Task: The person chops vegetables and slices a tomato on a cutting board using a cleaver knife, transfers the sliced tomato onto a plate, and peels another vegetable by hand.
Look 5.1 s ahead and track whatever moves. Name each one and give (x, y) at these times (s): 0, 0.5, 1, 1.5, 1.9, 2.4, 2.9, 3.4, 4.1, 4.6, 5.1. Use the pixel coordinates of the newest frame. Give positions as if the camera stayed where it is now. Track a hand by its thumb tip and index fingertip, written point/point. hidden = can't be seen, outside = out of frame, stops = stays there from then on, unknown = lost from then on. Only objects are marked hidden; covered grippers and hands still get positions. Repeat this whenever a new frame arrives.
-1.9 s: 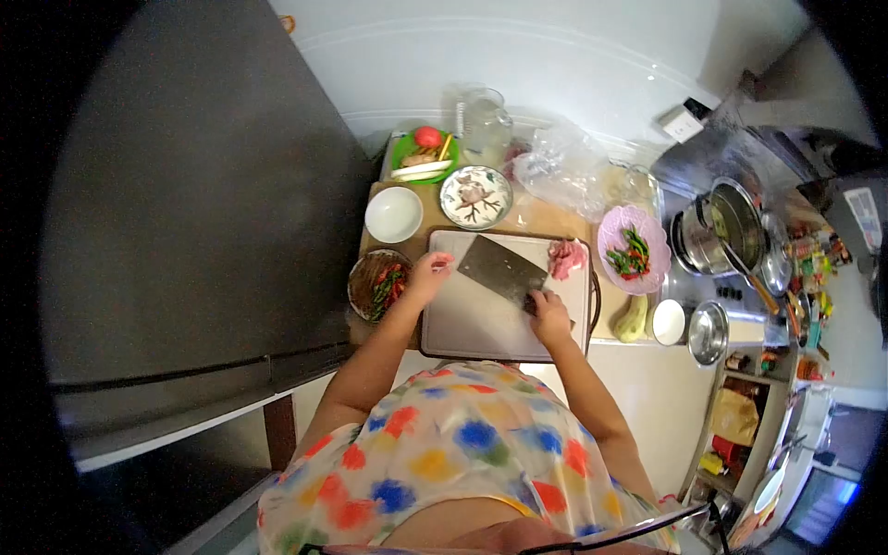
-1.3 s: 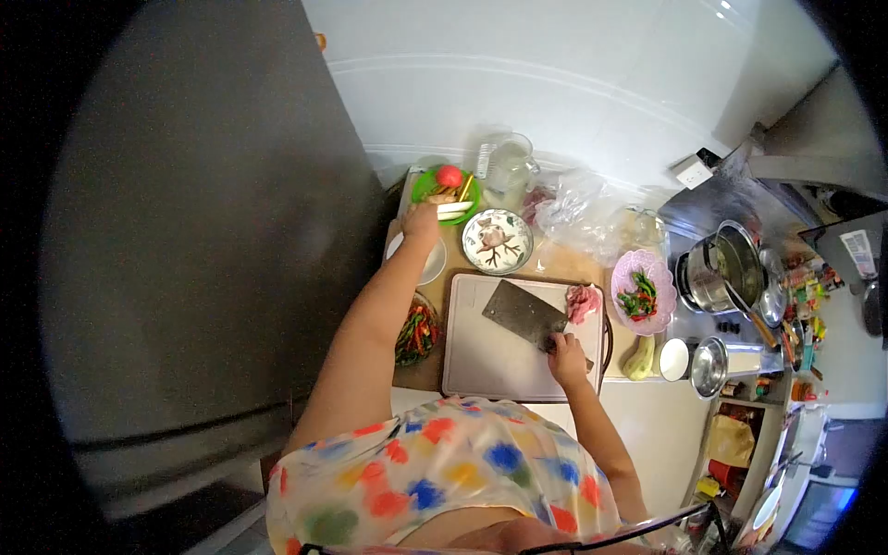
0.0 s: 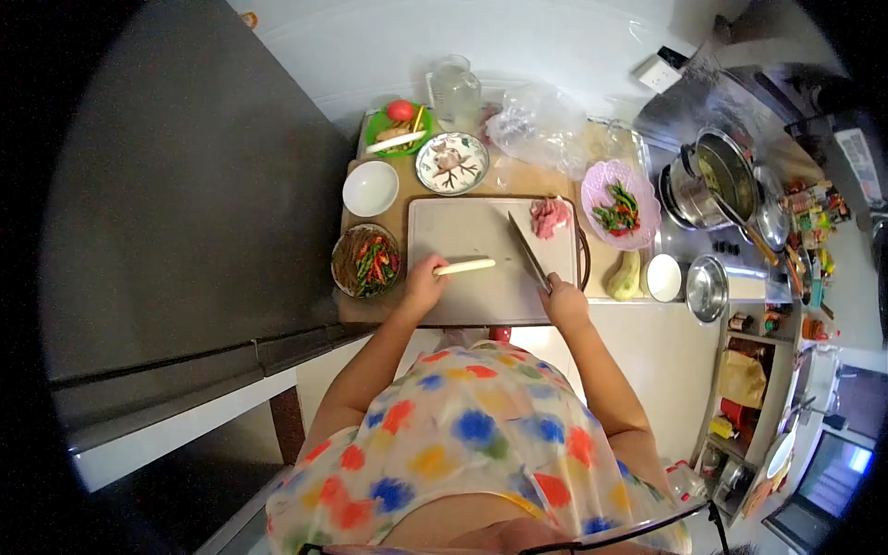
cleaver with wooden handle: (529, 251) (536, 255) (492, 255) (550, 256) (579, 279) (557, 274) (505, 260) (485, 262) (486, 262) (483, 253) (481, 262)
left hand: (445, 275)/(443, 265) (475, 272)/(482, 260) (463, 275)/(469, 266) (507, 262)/(506, 259) (548, 220)/(544, 217) (495, 233)/(501, 223) (477, 277)/(484, 269) (475, 278)/(481, 271) stops
right hand: (543, 293)/(551, 283) (557, 296)/(556, 278) (521, 289)/(518, 271) (562, 291)/(566, 278) (581, 317)/(587, 305) (565, 315)/(569, 297) (535, 297)/(530, 280) (521, 294)/(517, 282) (520, 292)/(516, 281) (510, 287)/(509, 272) (511, 294)/(507, 283)

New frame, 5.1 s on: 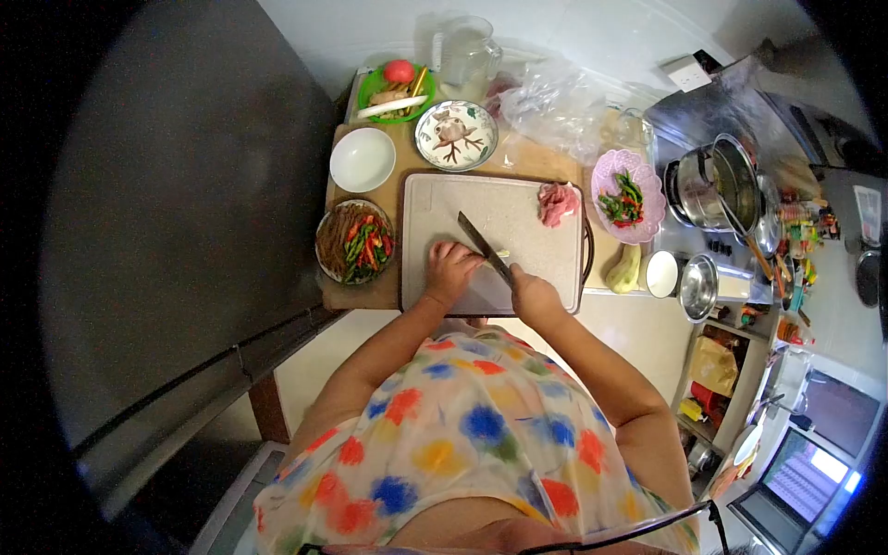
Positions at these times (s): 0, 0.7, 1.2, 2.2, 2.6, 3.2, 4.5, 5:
cleaver with wooden handle: (487, 250) (500, 238) (479, 243) (470, 239) (493, 230) (479, 246) (470, 240) (485, 228)
left hand: (481, 266)/(479, 260) (475, 265)/(479, 258) (473, 265)/(475, 257) (470, 264)/(470, 258) (461, 269)/(467, 261) (458, 258)/(468, 250) stops
right hand: (518, 287)/(514, 274) (524, 275)/(527, 259) (511, 283)/(508, 271) (502, 276)/(498, 262) (505, 263)/(512, 247) (511, 280)/(509, 263) (499, 275)/(500, 260) (500, 264)/(505, 252)

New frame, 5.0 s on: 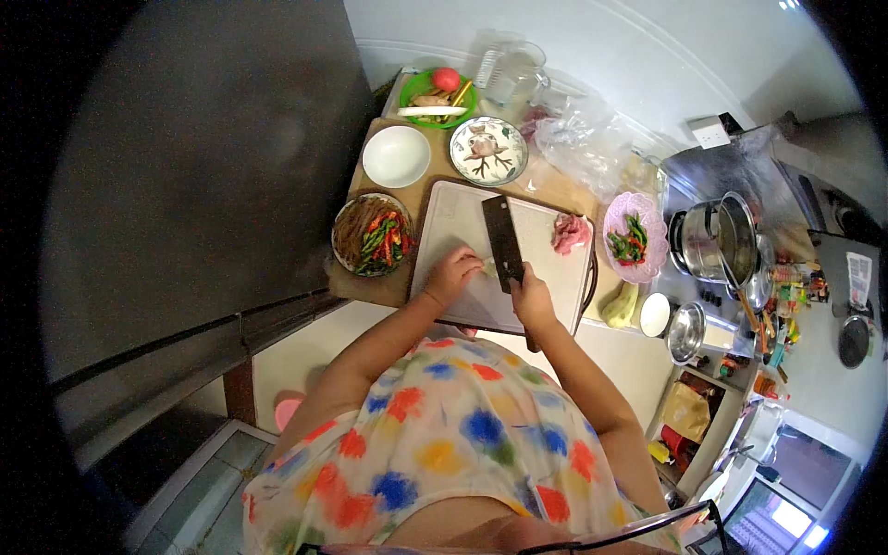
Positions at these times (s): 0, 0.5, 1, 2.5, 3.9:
cleaver with wooden handle: (504, 244) (480, 246) (487, 254) (495, 246) (476, 238)
pale green-white leek stalk: (484, 268) (479, 269) (479, 268) (476, 270) (466, 211)
left hand: (477, 270)/(479, 265) (475, 268)/(477, 263) (474, 267)/(476, 263) (471, 267)/(473, 265) (480, 214)/(471, 190)
right hand: (512, 281)/(519, 270) (503, 287)/(503, 272) (507, 289)/(512, 277) (501, 280)/(505, 269) (467, 267)/(470, 255)

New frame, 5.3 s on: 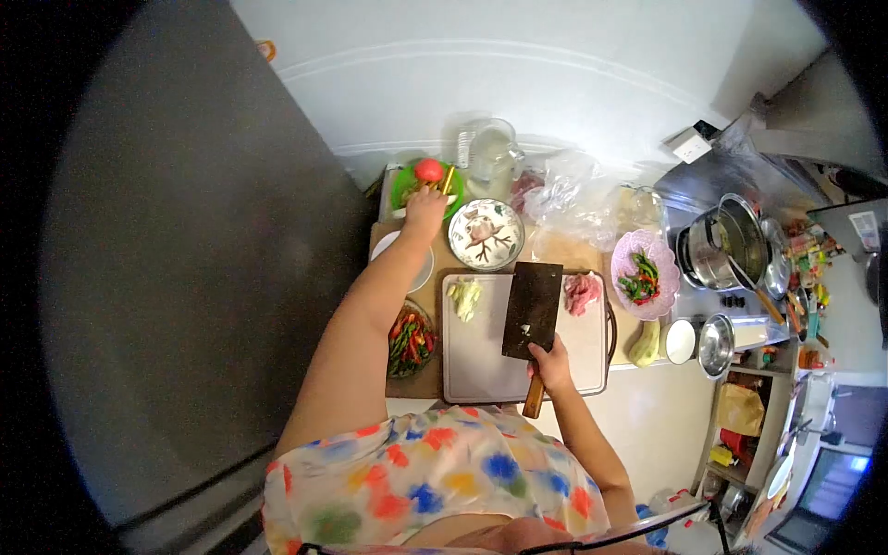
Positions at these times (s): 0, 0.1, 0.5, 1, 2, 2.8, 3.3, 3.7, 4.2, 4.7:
cleaver with wooden handle: (531, 312) (535, 312) (544, 310) (562, 323) (542, 356) (546, 360) (552, 336) (545, 360) (538, 343) (540, 360)
thick white leek stalk: (426, 205) (425, 205) (425, 210) (483, 245) (518, 366) stops
left hand: (441, 205)/(441, 204) (442, 201)/(441, 200) (440, 196)/(438, 194) (494, 248)/(486, 233) (534, 373)/(542, 364) (535, 372)/(539, 365) (534, 373)/(537, 366) (535, 373)/(536, 367) (533, 373)/(536, 366) (526, 375)/(534, 366)
right hand: (530, 345)/(535, 335) (532, 345)/(538, 334) (539, 343)/(544, 334) (560, 353)/(562, 344) (577, 383)/(572, 372) (575, 383)/(572, 373) (568, 366)/(570, 355) (572, 385)/(571, 371) (564, 370)/(563, 360) (572, 382)/(568, 371)

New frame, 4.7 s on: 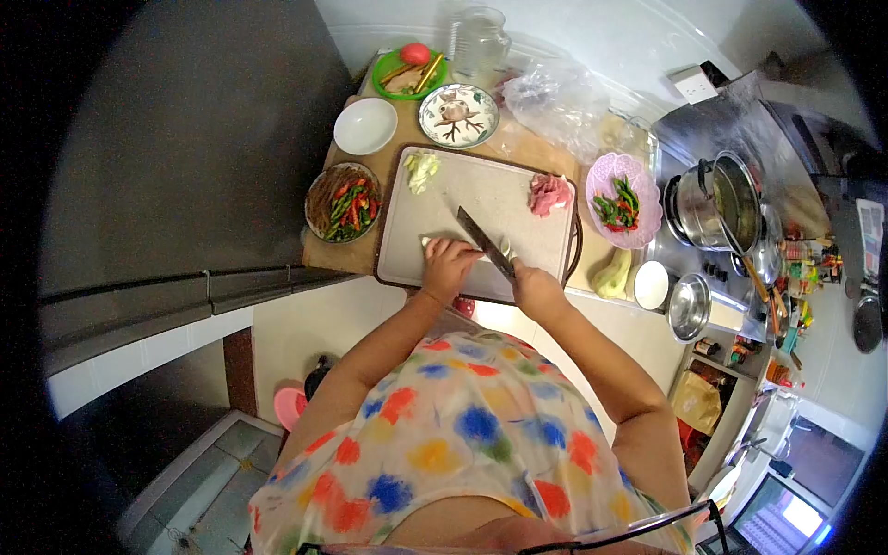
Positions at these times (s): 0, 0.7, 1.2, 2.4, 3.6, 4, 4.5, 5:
cleaver with wooden handle: (487, 246) (483, 240) (480, 227) (476, 238) (463, 235) (492, 226) (479, 232) (459, 232)
left hand: (470, 264)/(480, 255) (473, 260)/(477, 255) (473, 260)/(473, 254) (472, 261)/(472, 257) (468, 262)/(467, 258) stops
right hand: (519, 280)/(518, 267) (509, 277)/(513, 262) (502, 262)/(505, 251) (506, 273)/(507, 261) (495, 271)/(492, 258) (501, 259)/(506, 249) (505, 265)/(510, 252) (493, 266)/(489, 255)

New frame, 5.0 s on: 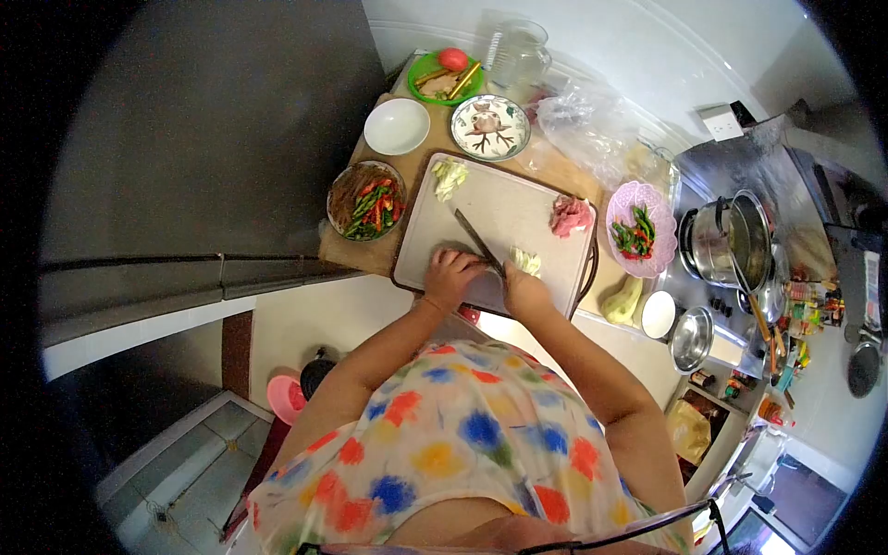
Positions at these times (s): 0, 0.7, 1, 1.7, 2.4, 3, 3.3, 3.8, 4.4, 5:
cleaver with wooden handle: (480, 244) (483, 248) (501, 240) (479, 248) (488, 256) (469, 242) (472, 239) (498, 233) (474, 249) (462, 232)
left hand: (472, 272)/(482, 266) (473, 273)/(483, 266) (474, 272)/(481, 266) (472, 271)/(479, 266) (474, 271)/(478, 266) (472, 272)/(476, 264) (464, 267)/(473, 260) (457, 267)/(468, 261) stops
right hand: (510, 282)/(508, 270) (511, 288)/(512, 273) (511, 278)/(518, 264) (509, 286)/(508, 276) (512, 290)/(516, 276) (498, 285)/(498, 274) (494, 283)/(497, 269) (509, 276)/(518, 259) (500, 288)/(500, 279) (486, 274)/(487, 260)

